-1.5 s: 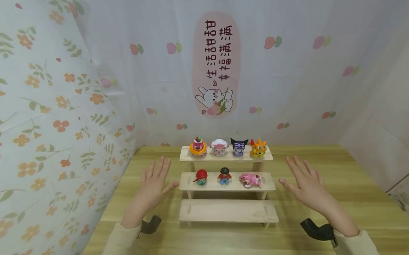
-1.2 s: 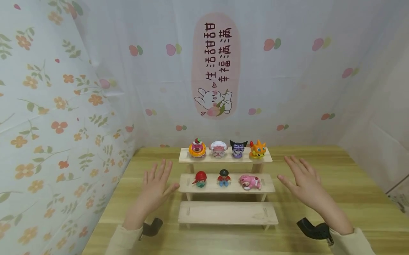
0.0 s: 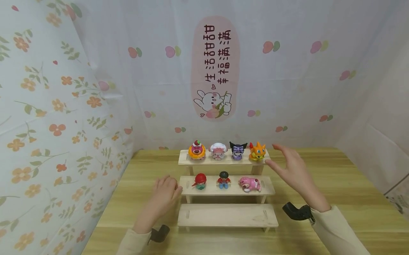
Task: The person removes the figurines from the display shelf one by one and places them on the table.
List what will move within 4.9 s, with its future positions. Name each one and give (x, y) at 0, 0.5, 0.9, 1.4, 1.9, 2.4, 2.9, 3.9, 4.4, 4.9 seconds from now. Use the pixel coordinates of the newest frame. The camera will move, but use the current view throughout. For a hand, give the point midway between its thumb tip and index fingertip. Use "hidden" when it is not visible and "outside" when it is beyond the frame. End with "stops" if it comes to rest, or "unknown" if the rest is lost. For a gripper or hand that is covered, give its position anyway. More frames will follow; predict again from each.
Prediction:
orange spiky-haired figurine: (258, 152) (258, 152) (258, 152) (258, 152) (263, 155) (268, 164) (272, 176) (271, 224) (267, 244) (266, 248)
right hand: (272, 153) (265, 152) (265, 151) (266, 153) (271, 157) (276, 167) (279, 180) (278, 227) (274, 246) (272, 249)

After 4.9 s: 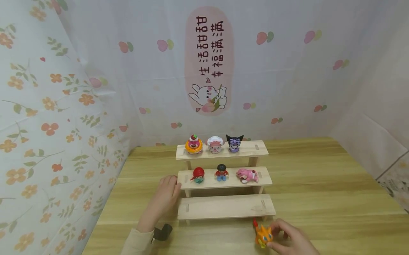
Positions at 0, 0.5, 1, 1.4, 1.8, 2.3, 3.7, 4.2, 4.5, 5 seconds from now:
orange spiky-haired figurine: (264, 237) (259, 231) stops
right hand: (270, 238) (264, 235) (264, 234) (264, 234) (265, 230) (266, 216) (253, 153) (246, 138) stops

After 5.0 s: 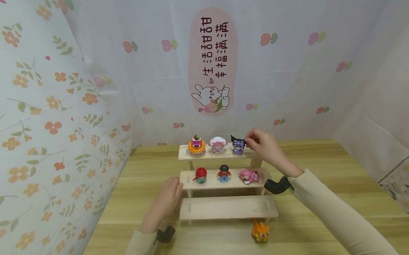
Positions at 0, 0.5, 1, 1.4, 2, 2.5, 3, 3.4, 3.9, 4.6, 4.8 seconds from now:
black and purple figurine: (238, 145) (241, 151) (238, 163) (237, 181) (241, 210) (242, 221) (241, 231) stops
right hand: (248, 141) (251, 146) (250, 158) (248, 176) (251, 205) (251, 216) (250, 225) (250, 227) (251, 228) (255, 208) (255, 200)

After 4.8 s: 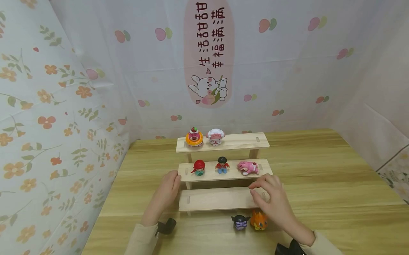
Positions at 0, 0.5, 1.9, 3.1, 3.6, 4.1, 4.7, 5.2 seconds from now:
pink figurine with white hat: (216, 137) (216, 137) (216, 137) (216, 137) (219, 140) (220, 153) (215, 176) (213, 192)
right hand: (253, 192) (249, 172) (221, 131) (221, 134) (224, 139) (225, 152) (220, 175) (219, 193)

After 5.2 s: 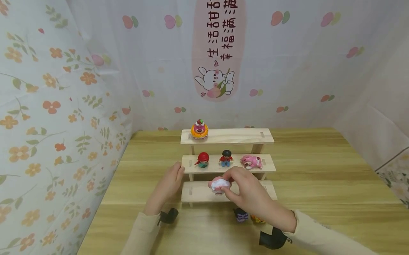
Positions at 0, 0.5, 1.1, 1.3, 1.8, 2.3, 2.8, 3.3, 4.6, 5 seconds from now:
pink figurine with white hat: (219, 186) (219, 203) (221, 212) stops
right hand: (225, 187) (224, 203) (226, 214) (226, 214) (227, 215) (226, 216) (224, 205) (221, 182) (209, 129) (205, 122)

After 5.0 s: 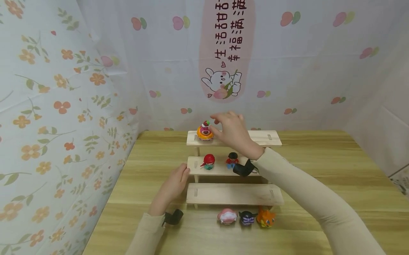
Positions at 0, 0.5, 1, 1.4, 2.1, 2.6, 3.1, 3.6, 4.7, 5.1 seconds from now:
pink bear figurine in orange ring: (205, 132) (205, 132) (205, 133) (204, 138) (203, 161) (200, 181) (200, 202) (200, 218) stops
right hand: (211, 123) (207, 125) (209, 126) (209, 132) (209, 154) (206, 176) (204, 198) (202, 215) (206, 218) (206, 218)

